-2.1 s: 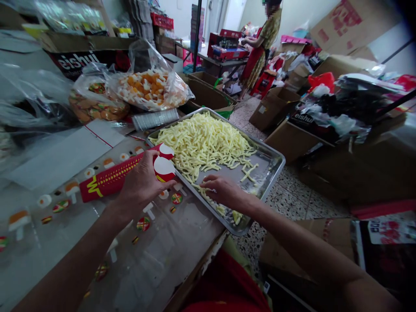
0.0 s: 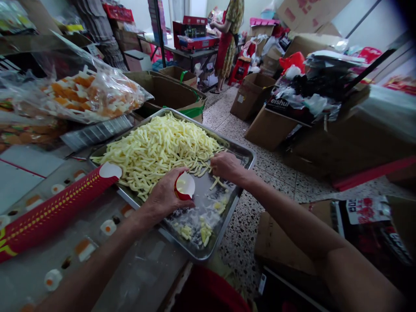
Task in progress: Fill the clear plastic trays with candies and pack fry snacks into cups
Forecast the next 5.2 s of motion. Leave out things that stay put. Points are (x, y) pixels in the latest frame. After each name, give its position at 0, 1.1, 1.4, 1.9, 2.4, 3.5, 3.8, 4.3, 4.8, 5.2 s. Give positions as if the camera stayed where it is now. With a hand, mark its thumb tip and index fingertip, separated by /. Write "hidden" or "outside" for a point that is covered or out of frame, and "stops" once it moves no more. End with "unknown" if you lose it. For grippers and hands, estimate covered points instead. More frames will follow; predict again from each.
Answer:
red paper fry cup: (185, 186) (168, 209) (174, 198) (164, 198) (167, 202) (132, 222) outside hidden hidden hidden
left hand: (195, 203)/(189, 170) (179, 213)/(181, 190) (188, 209)/(179, 180) (181, 209)/(169, 179) (181, 213)/(170, 181) (132, 220)/(120, 200) outside unknown
right hand: (217, 169)/(213, 168) (173, 208)/(169, 209) (206, 179)/(207, 175) (211, 182)/(212, 185) (204, 179)/(207, 184) (127, 222)/(123, 221) outside unknown

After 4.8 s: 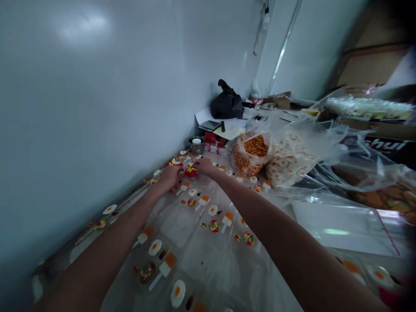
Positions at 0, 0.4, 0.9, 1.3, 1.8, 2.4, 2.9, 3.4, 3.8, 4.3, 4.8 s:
left hand: (184, 174)/(184, 172) (183, 173)/(184, 169) (303, 205)/(291, 199) unknown
right hand: (195, 167)/(193, 167) (197, 168)/(194, 165) outside outside outside unknown

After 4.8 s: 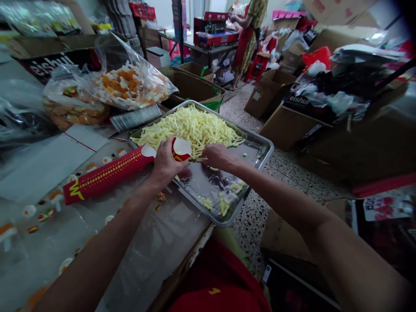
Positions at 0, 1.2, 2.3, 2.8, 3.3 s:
red paper fry cup: (181, 150) (178, 162) (175, 164) (186, 162) (192, 173)
left hand: (186, 160)/(176, 138) (181, 173)/(172, 148) (183, 170)/(175, 149) (193, 170)/(185, 146) (197, 183)/(191, 158)
right hand: (206, 162)/(204, 159) (206, 160)/(205, 162) (185, 161)/(181, 156) (221, 156)/(220, 158) (220, 163)/(219, 161)

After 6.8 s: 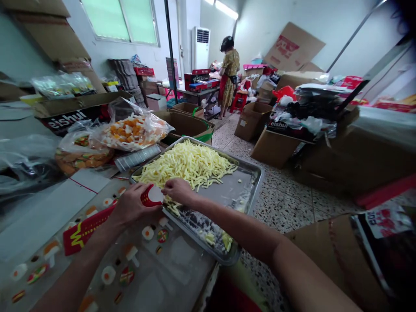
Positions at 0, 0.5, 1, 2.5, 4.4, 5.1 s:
left hand: (163, 202)/(156, 185) (164, 200)/(160, 185) (167, 191)/(160, 170) (173, 200)/(158, 176) unknown
right hand: (160, 192)/(163, 195) (163, 193)/(162, 195) (165, 180)/(164, 185) (217, 187)/(210, 184) (188, 180)/(182, 177) (191, 211)/(191, 198)

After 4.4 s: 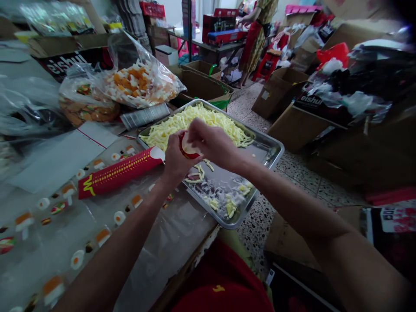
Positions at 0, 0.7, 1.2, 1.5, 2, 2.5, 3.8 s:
red paper fry cup: hidden (164, 158) (179, 166) (197, 156) (194, 143) (179, 147) (174, 159)
right hand: (198, 143)/(192, 139) (197, 177)/(199, 165) (201, 172)/(199, 171) (203, 154)/(199, 159) (202, 137)/(195, 132) (212, 157)/(205, 156) (213, 168)/(211, 168)

